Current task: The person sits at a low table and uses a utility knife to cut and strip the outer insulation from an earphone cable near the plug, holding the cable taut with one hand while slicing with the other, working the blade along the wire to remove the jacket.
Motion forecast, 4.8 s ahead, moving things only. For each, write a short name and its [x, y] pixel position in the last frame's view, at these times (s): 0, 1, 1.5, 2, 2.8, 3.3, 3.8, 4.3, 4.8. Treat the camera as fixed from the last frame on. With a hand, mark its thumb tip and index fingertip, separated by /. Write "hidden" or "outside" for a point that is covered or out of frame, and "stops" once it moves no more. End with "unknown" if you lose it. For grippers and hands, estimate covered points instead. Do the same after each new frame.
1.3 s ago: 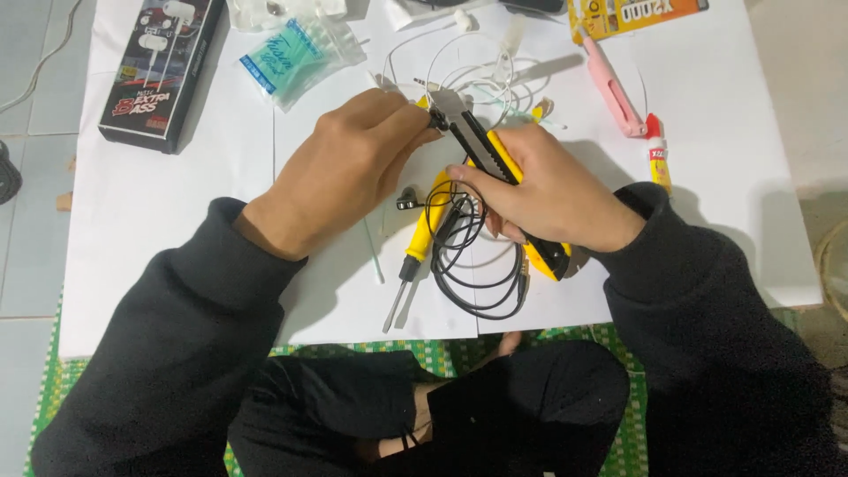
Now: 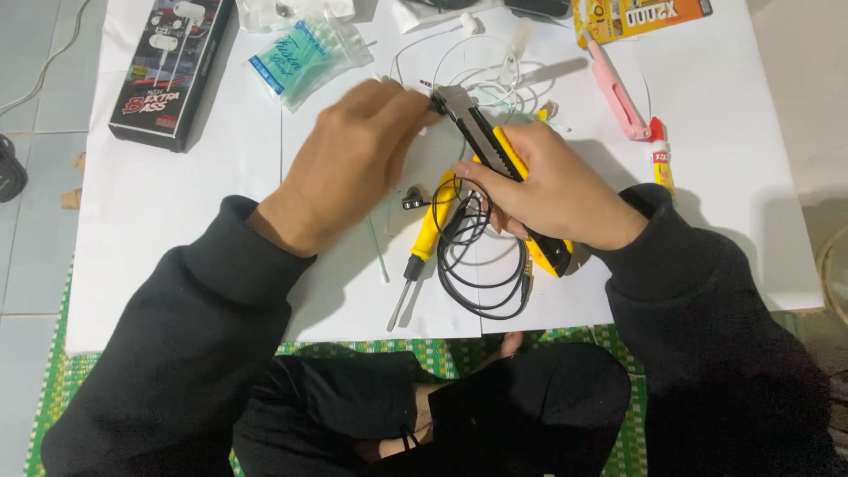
yellow and black utility knife: [505, 178] [507, 181] [509, 181] [512, 175] [517, 166] [516, 147] [517, 148] [504, 170] [503, 173]
left hand: [426, 121]/[424, 112] [429, 137]/[428, 130] [427, 123]/[424, 117] [434, 130]/[426, 124] [427, 123]/[425, 109] [442, 145]/[446, 124] [451, 140]/[456, 137] [438, 124]/[439, 122] [438, 118]/[439, 123]
right hand: [461, 178]/[484, 188] [468, 181]/[480, 187] [465, 179]/[485, 191] [466, 179]/[484, 190] [469, 168]/[493, 181] [475, 151]/[477, 138] [477, 152]/[479, 142] [467, 167]/[481, 182] [464, 169]/[481, 183]

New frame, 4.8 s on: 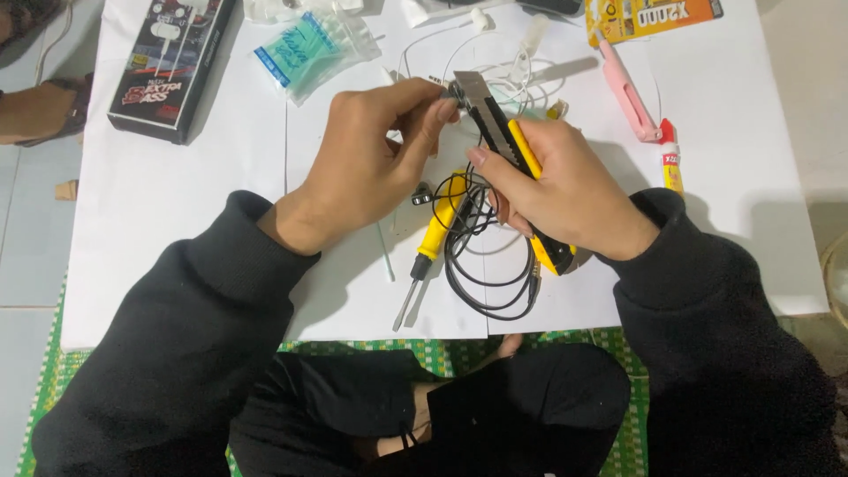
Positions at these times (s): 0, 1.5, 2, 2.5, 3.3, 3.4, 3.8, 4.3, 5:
left hand: [450, 111]/[450, 116] [442, 118]/[445, 105] [440, 122]/[443, 112] [443, 122]/[443, 117] [432, 122]/[440, 108] [439, 126]/[442, 116] [442, 118]/[444, 108] [441, 120]/[442, 113] [446, 124]/[447, 113]

